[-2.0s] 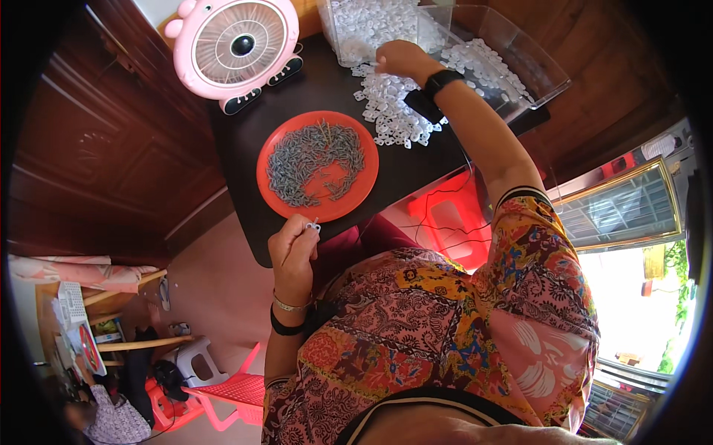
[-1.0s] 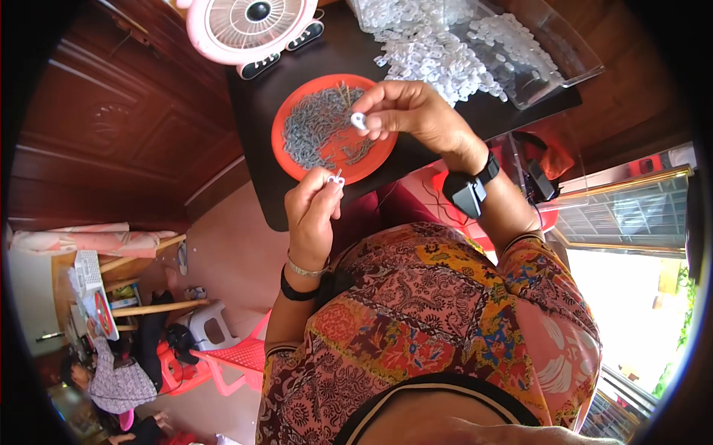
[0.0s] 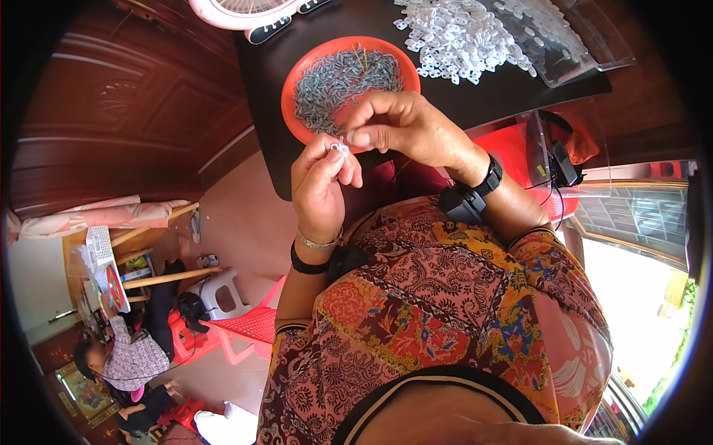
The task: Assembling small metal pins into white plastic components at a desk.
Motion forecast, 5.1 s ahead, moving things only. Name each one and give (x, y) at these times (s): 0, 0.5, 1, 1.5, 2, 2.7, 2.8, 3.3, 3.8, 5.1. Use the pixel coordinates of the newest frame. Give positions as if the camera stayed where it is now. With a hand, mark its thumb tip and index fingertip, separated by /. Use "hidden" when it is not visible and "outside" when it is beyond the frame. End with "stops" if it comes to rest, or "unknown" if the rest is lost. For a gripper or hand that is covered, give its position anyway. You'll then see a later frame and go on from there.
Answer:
white plastic housing: (344, 136) (351, 131) (352, 131) (348, 139) (350, 145) (349, 140) (350, 136) (347, 137) (348, 142) (352, 151)
left hand: (334, 149)/(344, 162) (341, 151)/(342, 171) (343, 152)/(345, 172) (345, 150)/(349, 169) (342, 148)/(357, 152) (339, 145)/(356, 149) (344, 148)/(358, 153) (345, 151)/(354, 164) (347, 154)/(354, 165) (329, 151)/(350, 155)
right hand: (358, 138)/(347, 134) (359, 127)/(347, 122) (360, 130)/(349, 124) (358, 140)/(348, 134) (361, 159)/(351, 142) (360, 153)/(350, 140) (360, 149)/(351, 137) (359, 140)/(351, 134) (359, 149)/(351, 140) (354, 170)/(346, 147)

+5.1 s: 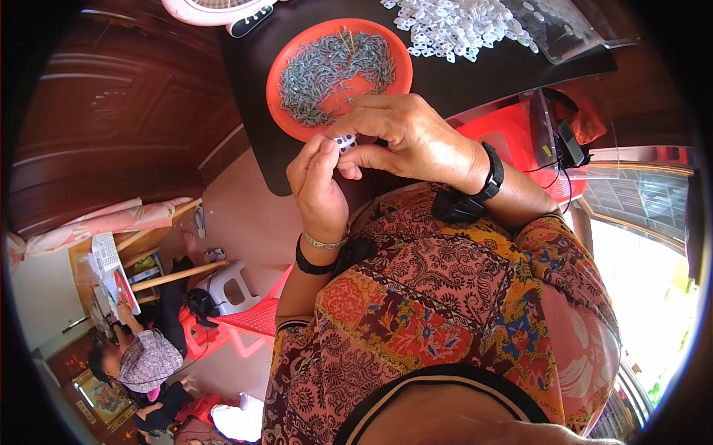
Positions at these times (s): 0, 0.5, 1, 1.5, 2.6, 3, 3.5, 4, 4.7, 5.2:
white plastic insert: hidden hidden hidden hidden hidden hidden (361, 146) (334, 146) (327, 145) (339, 137)
small metal pin: hidden hidden hidden hidden hidden hidden hidden hidden (339, 91) (341, 110)
left hand: (323, 142)/(346, 145) (329, 145)/(347, 165) (325, 145)/(350, 146) (332, 147)/(353, 150) (351, 144)/(371, 150) (359, 139)/(374, 144) (367, 149)/(360, 161) (332, 148)/(339, 159) (327, 148)/(334, 159) (338, 139)/(343, 149)
right hand: (350, 161)/(340, 137) (351, 160)/(345, 145) outside (451, 38)/(451, 36) (444, 72)/(443, 64) (433, 79)/(429, 72) (370, 143)/(362, 138) (354, 94)/(349, 92) (354, 81)/(347, 74) (346, 110)/(347, 115)

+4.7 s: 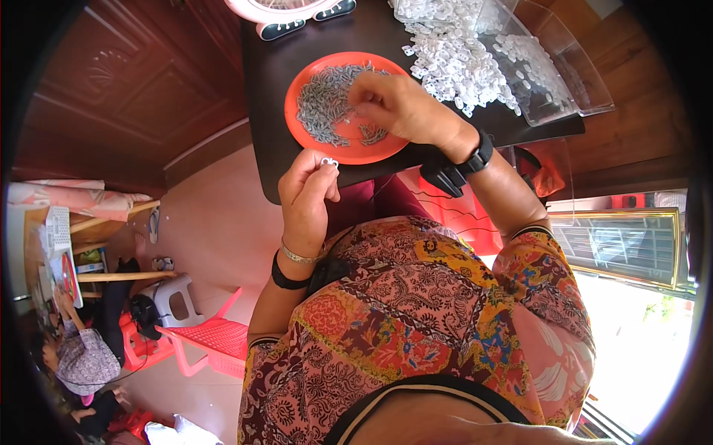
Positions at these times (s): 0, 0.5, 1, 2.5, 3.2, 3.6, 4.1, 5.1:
white plastic insert: (330, 162) (344, 157) (347, 159) (335, 166) (348, 149) (338, 152) (342, 156) (349, 157)
small metal pin: (346, 117) (349, 133) (351, 153) (337, 159) (350, 142) (340, 145) (343, 151) hidden
white plastic housing: hidden hidden hidden hidden (367, 105) (352, 131) (350, 142) (349, 148)
left hand: (330, 165)/(333, 177) (343, 159)/(345, 170) (346, 162)/(353, 169) (333, 166)/(335, 178) (346, 151)/(348, 163) (335, 155)/(342, 162) (340, 159)/(344, 171) (339, 151)/(356, 151)
right hand: (363, 110)/(358, 103) (362, 132)/(358, 138) (353, 145)/(356, 154) (423, 31)/(424, 28) (377, 102)/(362, 94) (362, 125)/(345, 120) (357, 135)/(344, 131) (361, 166)/(350, 141)

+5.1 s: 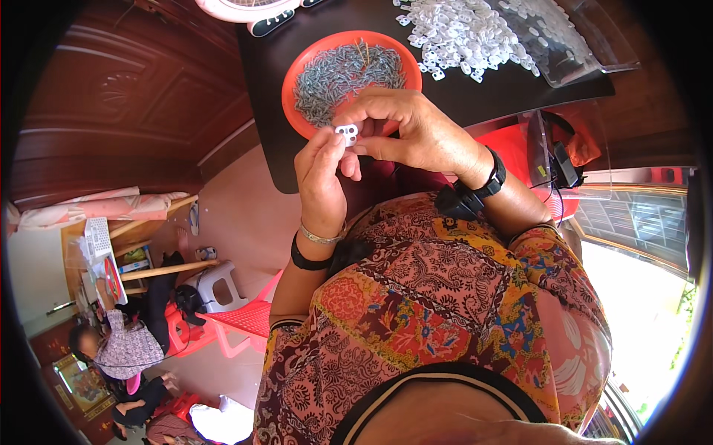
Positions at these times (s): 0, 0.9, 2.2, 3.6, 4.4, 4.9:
white plastic insert: hidden hidden hidden hidden (361, 146) (326, 147)
left hand: (336, 135)/(356, 133) (328, 138)/(353, 140) (304, 137)/(328, 145) (325, 133)/(344, 138) (355, 146)/(368, 149) (321, 148)/(331, 157)
right hand: (359, 148)/(343, 125) (354, 154)/(345, 136) outside (409, 33)/(402, 29) (372, 153)/(365, 146) (363, 88)/(355, 84)

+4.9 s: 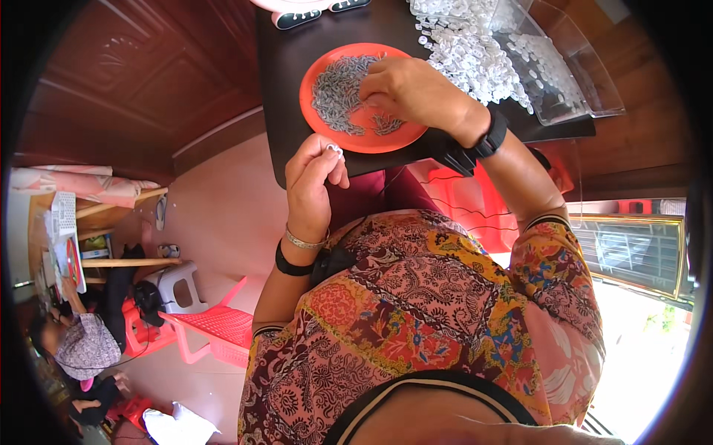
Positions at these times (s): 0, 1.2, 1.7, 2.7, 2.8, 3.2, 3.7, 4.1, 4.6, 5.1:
white plastic insert: (335, 150) (334, 150) (341, 145) (360, 138) (357, 139) (359, 144) (356, 145) (353, 146) (342, 151) (345, 146)
small metal pin: hidden hidden hidden (369, 125) (360, 127) (358, 133) (357, 137) (356, 139) (346, 144) (347, 139)
left hand: (330, 150)/(338, 161) (331, 152)/(335, 164) (337, 147)/(343, 159) (358, 139)/(361, 149) (357, 140)/(360, 151) (357, 147)/(362, 156) (369, 152)/(368, 163) (352, 149)/(358, 156) (341, 152)/(344, 165) (341, 147)/(348, 158)
right hand: (376, 100)/(369, 95) (370, 100)/(373, 95) (370, 100)/(369, 94) (380, 120)/(377, 125) (373, 124)/(370, 131) (368, 132)/(367, 140) (373, 144)/(378, 143) (403, 84)/(405, 81) (421, 43)/(419, 38) (417, 30)/(411, 24)

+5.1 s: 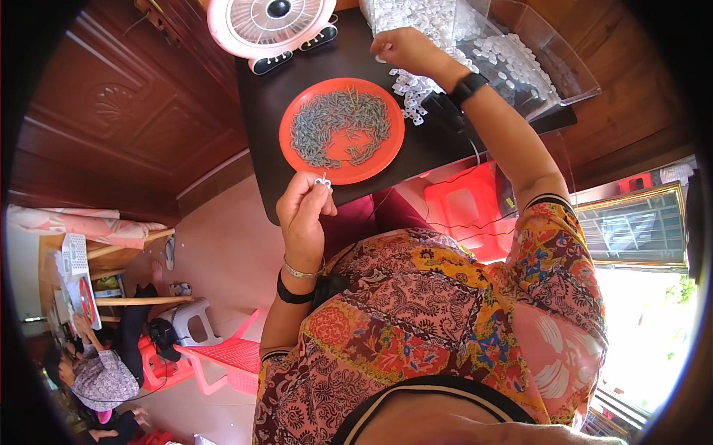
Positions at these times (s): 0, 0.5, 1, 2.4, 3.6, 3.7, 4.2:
white plastic insert: (323, 182) (325, 169) (330, 178) (331, 176) (340, 181) stops
small metal pin: (324, 176) (325, 162) (331, 171) (331, 169) (341, 175) (343, 176) hidden
white plastic housing: (381, 58) (335, 168) (343, 178) (347, 174) (347, 165) (347, 166) (345, 174)
left hand: (320, 185)/(328, 193) (320, 170)/(333, 177) (325, 181)/(334, 189) (325, 179)/(336, 186) (338, 182)/(339, 195) stops
right hand: (381, 57)/(376, 52) (346, 168)/(342, 166) (351, 178)/(344, 173) (351, 182)/(351, 176) (360, 164)/(351, 156) (360, 165)/(351, 159) (355, 180)/(348, 172)

